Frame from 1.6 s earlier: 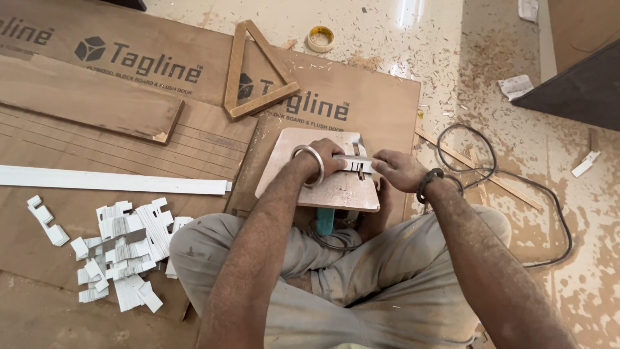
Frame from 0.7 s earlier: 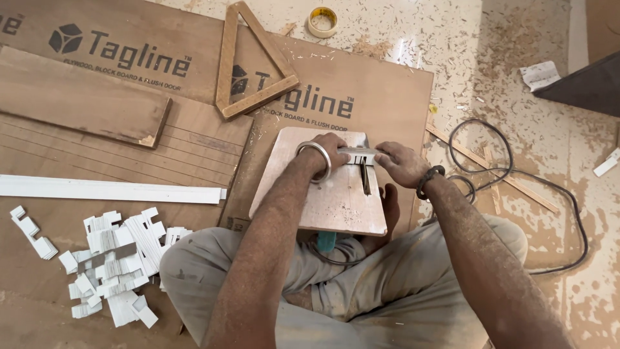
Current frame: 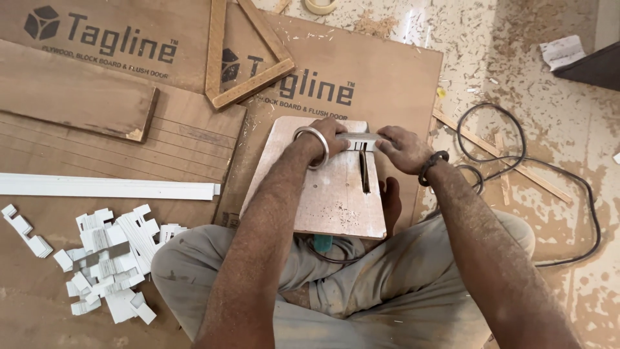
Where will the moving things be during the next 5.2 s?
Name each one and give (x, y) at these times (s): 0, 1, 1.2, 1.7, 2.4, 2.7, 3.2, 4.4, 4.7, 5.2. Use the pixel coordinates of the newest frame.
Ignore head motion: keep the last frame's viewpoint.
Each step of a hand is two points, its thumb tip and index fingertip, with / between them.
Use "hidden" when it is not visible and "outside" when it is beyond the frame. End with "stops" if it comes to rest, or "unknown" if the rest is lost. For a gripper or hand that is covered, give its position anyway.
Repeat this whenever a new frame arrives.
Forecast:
stack of white notched laminate strips: (360, 142) (363, 145) (364, 145) (368, 146) (370, 151) (371, 156) (371, 155) (373, 141) stops
left hand: (348, 146)/(347, 139) (351, 148)/(350, 140) (351, 148)/(351, 139) (355, 150)/(354, 139) (354, 154)/(358, 145) (356, 160)/(357, 149) (357, 158)/(357, 146) (359, 144)/(355, 139) stops
right hand: (380, 142)/(381, 135) (383, 147)/(384, 140) (383, 147)/(384, 141) (385, 149)/(387, 145) (390, 154)/(392, 150) (391, 160)/(393, 154) (395, 161)/(395, 158) (390, 147)/(392, 140) stops

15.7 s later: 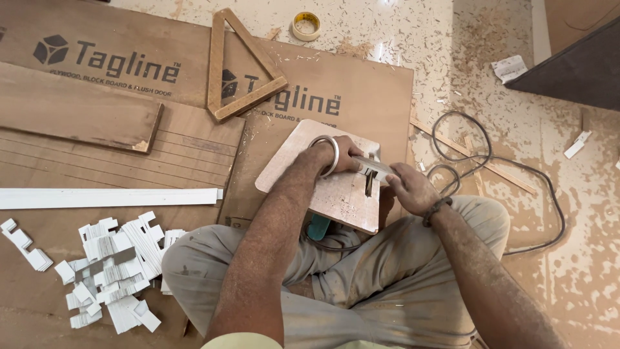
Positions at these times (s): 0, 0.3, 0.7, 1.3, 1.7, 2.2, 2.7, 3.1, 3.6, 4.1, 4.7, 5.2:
stack of white notched laminate strips: (374, 169) (375, 172) (373, 175) (373, 176) (374, 181) (405, 184) (415, 173) (368, 149) (327, 149) (327, 150) (327, 154) (328, 157)
teal power saw with plywood table top: (323, 176) (323, 176) (323, 176) (323, 176) (323, 176) (332, 178) (310, 175) (299, 182) (301, 187) (308, 166) stops
left hand: (359, 170)/(362, 160) (360, 174)/(365, 163) (361, 178)/(365, 168) (361, 179)/(365, 170) (364, 183)/(365, 172) (306, 166)/(280, 156) (267, 188)/(255, 212) (237, 192)/(219, 199) (300, 148)/(293, 131) (316, 153)/(316, 147) (316, 157)/(315, 154) (317, 160)/(315, 157)
right hand: (390, 176)/(392, 170) (391, 180)/(393, 175) (394, 183)/(394, 179) (390, 186)/(390, 182) (392, 189)/(397, 189) (424, 198)/(422, 210) (433, 186)/(419, 200) (390, 152)/(388, 160) (344, 148)/(348, 146) (342, 152)/(346, 145) (346, 154)/(345, 148) (347, 157)/(346, 152)

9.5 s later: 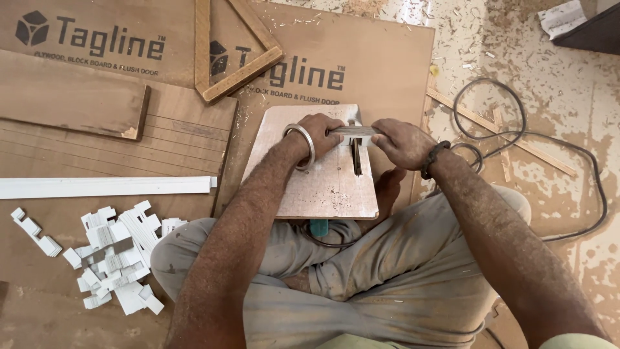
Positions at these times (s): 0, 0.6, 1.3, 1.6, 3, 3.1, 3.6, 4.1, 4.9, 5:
stack of white notched laminate strips: (352, 134) (357, 131) (358, 135) (362, 137) (376, 162) (376, 153) (373, 146) (374, 140) (369, 127) (369, 127)
left hand: (341, 137)/(344, 132) (345, 135)/(346, 133) (346, 139)/(350, 133) (349, 139)/(349, 132) (359, 164)/(356, 164) (360, 157)/(352, 156) (360, 148)/(357, 143) (358, 141)/(357, 132) (355, 128)/(356, 121) (355, 128)/(356, 122)
right hand: (376, 138)/(376, 130) (380, 135)/(380, 127) (381, 139)/(380, 129) (382, 140)/(384, 134) (396, 166)/(398, 158) (396, 158)/(399, 154) (395, 150)/(396, 144) (394, 145)/(395, 138) (387, 131)/(389, 127) (387, 132)/(389, 127)

